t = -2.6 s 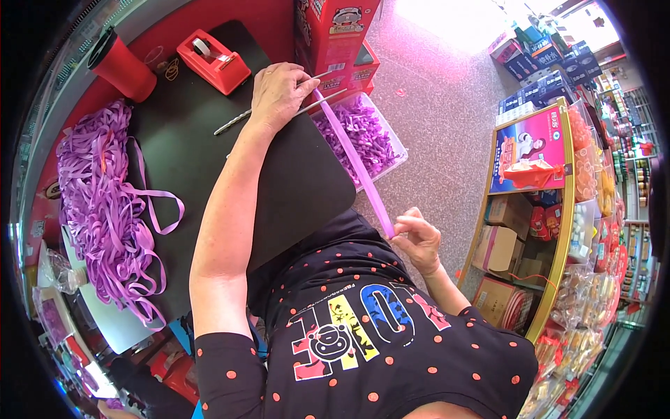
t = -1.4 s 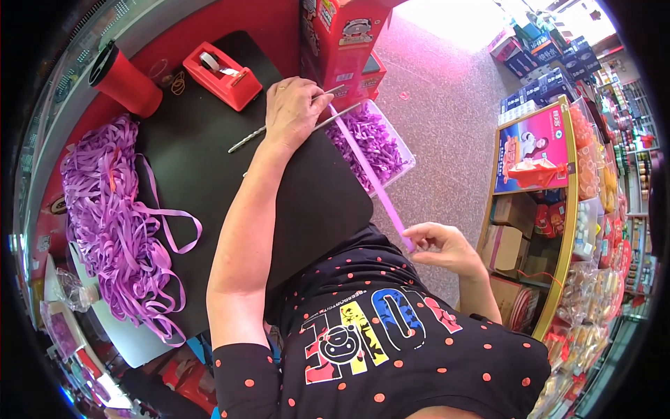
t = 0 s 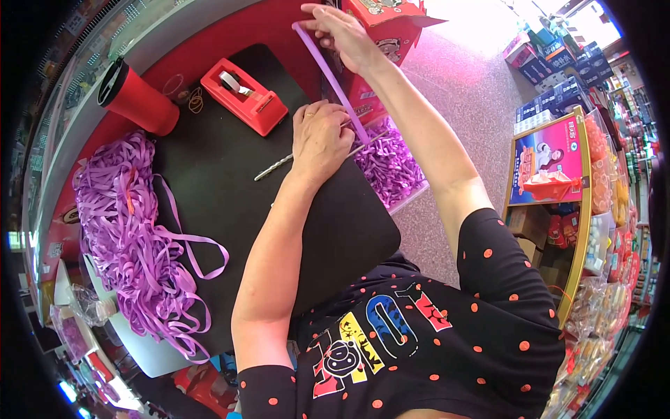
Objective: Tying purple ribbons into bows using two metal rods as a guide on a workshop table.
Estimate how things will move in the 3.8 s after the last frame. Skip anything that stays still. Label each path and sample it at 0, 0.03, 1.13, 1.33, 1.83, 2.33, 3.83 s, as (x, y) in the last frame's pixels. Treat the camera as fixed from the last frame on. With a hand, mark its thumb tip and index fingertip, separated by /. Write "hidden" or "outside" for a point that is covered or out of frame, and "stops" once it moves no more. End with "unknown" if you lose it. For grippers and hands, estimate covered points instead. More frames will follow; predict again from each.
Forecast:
purple ribbon: (334, 84) (333, 86) (375, 166) (379, 168) (369, 134) (353, 122) (360, 132)
right hand: (319, 13)/(306, 10) (318, 15)/(304, 14) (419, 203)/(405, 193) (435, 207)/(415, 193) (453, 99)/(406, 76) (357, 71)/(338, 69) (396, 132)/(378, 130)

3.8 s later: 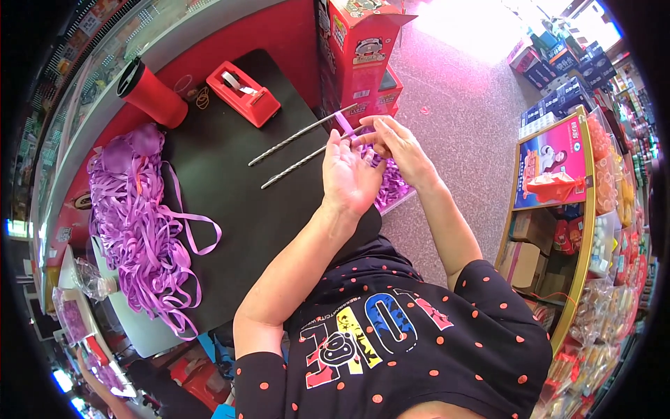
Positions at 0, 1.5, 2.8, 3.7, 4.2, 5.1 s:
piece of clear tape: hidden (255, 81) (378, 142) (384, 148) (349, 118) hidden
left hand: (334, 131)/(364, 120) (340, 132)/(360, 131) (378, 143)/(363, 129) (378, 146)/(360, 129) (376, 145)/(359, 128) (381, 154)/(360, 134)
right hand: (377, 123)/(363, 123) (263, 77)/(266, 80) (385, 141)/(385, 138) (392, 148)/(387, 145) (348, 119)/(353, 122) (368, 112)/(357, 119)

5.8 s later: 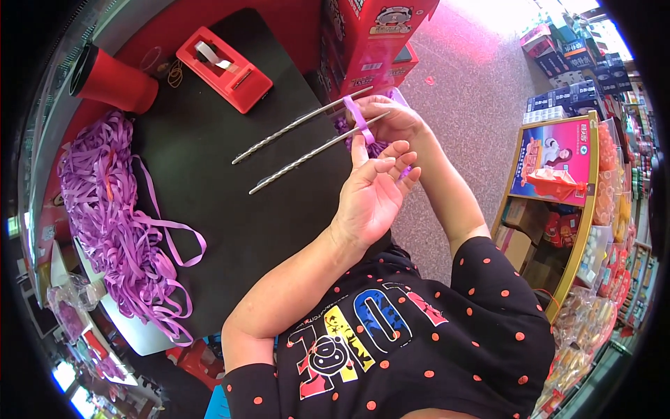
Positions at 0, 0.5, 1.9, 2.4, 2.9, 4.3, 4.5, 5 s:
purple ribbon: (358, 117) (356, 114) (358, 116) (358, 116) (360, 118) (352, 107) (362, 103) hidden
left hand: (390, 161)/(368, 124) (390, 158)/(367, 118) (377, 153)/(376, 122) (372, 153)/(371, 119) (371, 151)/(373, 118) (392, 152)/(390, 132) (399, 181)/(395, 145) (161, 231)/(162, 215)
right hand: (360, 105)/(351, 109) (370, 93)/(362, 111) (373, 99)/(366, 104) (350, 111)/(345, 116) (352, 123)/(348, 122) (351, 109)/(343, 95) (358, 104)/(349, 92) (413, 91)/(412, 77)

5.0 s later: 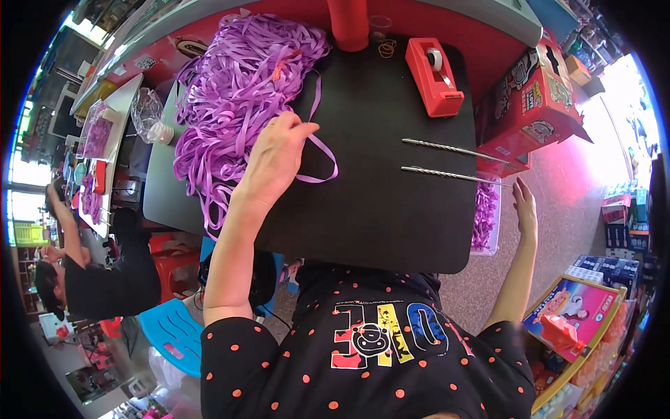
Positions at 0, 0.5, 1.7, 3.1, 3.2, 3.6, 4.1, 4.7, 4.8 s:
purple ribbon: (317, 144) (344, 151) (462, 254) (477, 162) (475, 164) (475, 164) (463, 170) (462, 181) (464, 180)
left hand: (301, 137)/(314, 127) (376, 219)/(382, 212) (511, 236)/(499, 239) (487, 153)/(486, 147) (484, 155)/(483, 151) stops
right hand: (514, 185)/(518, 176) (483, 190)/(478, 182) (526, 236)/(519, 229) (484, 165)/(474, 163) (483, 163)/(473, 162) (480, 163)/(474, 155) (458, 179)/(458, 176) (462, 194)/(457, 188) (466, 193)/(461, 187)

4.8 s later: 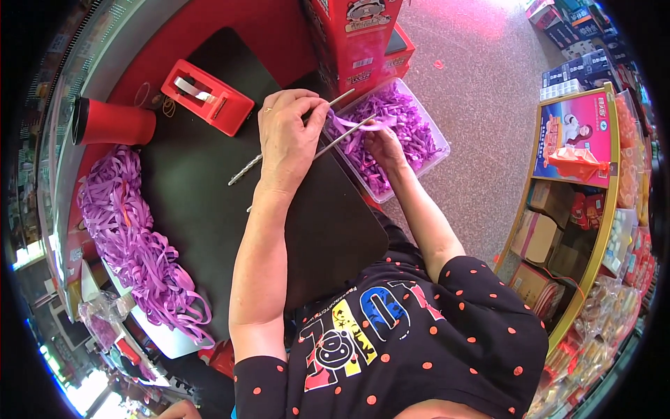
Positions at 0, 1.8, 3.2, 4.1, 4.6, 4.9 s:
purple ribbon: (351, 125) (380, 177) (305, 61) (348, 113) (364, 153) (367, 156)
right hand: (372, 125)/(364, 123) (421, 249)/(425, 239) outside (354, 122)/(345, 116) (417, 200)/(405, 183) (423, 218)/(410, 191)

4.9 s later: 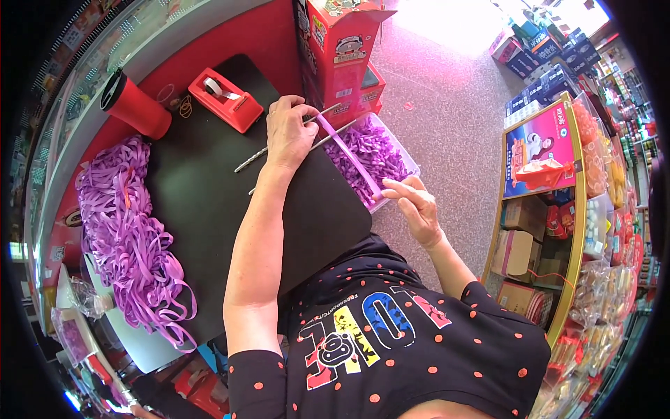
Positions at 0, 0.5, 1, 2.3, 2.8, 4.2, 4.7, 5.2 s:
purple ribbon: (350, 155) (331, 121) (315, 112) (327, 125) stops
piece of clear tape: hidden hidden hidden hidden hidden (230, 81) (242, 88) (252, 95)
left hand: (311, 123)/(314, 114) (309, 124)/(310, 117) (312, 125)/(311, 118) (334, 139)/(341, 137) (317, 132)/(347, 125) (321, 130)/(352, 127) (327, 130)/(344, 129) (326, 129)/(349, 119)
right hand: (399, 200)/(386, 180) (377, 77)/(344, 64) (316, 60)/(299, 60) (345, 129)/(340, 123) (350, 119)/(344, 119) (233, 76)/(242, 78) (252, 86)/(256, 89) (255, 97)/(263, 97)

